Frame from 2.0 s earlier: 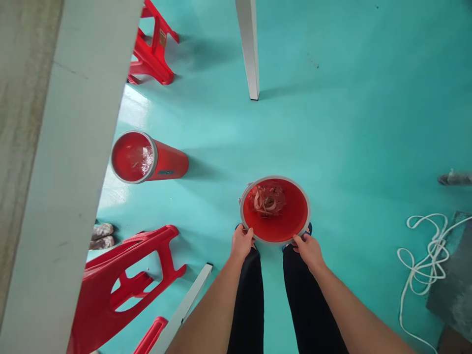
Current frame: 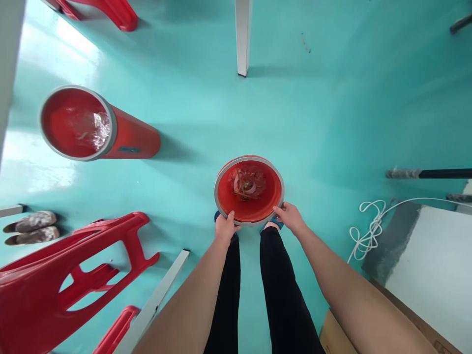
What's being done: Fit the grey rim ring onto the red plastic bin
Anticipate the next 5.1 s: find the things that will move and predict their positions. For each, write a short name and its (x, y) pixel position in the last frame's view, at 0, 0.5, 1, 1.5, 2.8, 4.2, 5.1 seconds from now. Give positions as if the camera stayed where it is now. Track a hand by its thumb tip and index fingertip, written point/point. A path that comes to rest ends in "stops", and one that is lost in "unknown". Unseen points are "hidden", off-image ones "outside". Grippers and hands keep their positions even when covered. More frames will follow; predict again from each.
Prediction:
grey plastic rim ring: (249, 191) (248, 186) (242, 183) (244, 182) (248, 185) (248, 185) (250, 190)
left hand: (235, 211)/(234, 212) (237, 211)/(235, 217) (230, 208)/(227, 205) (228, 203)/(221, 198) (248, 218)/(243, 216) (252, 225)/(249, 223) (238, 201)/(211, 181)
right hand: (275, 205)/(277, 208) (275, 203)/(277, 207) (272, 202)/(272, 204) (269, 205)/(266, 207) (268, 206)/(266, 212) (269, 208)/(266, 210) (268, 208)/(271, 207)

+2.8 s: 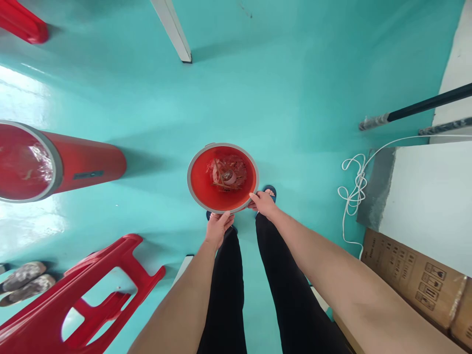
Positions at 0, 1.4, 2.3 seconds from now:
left hand: (230, 210)/(227, 210) (236, 216)/(235, 214) (209, 197)/(174, 185)

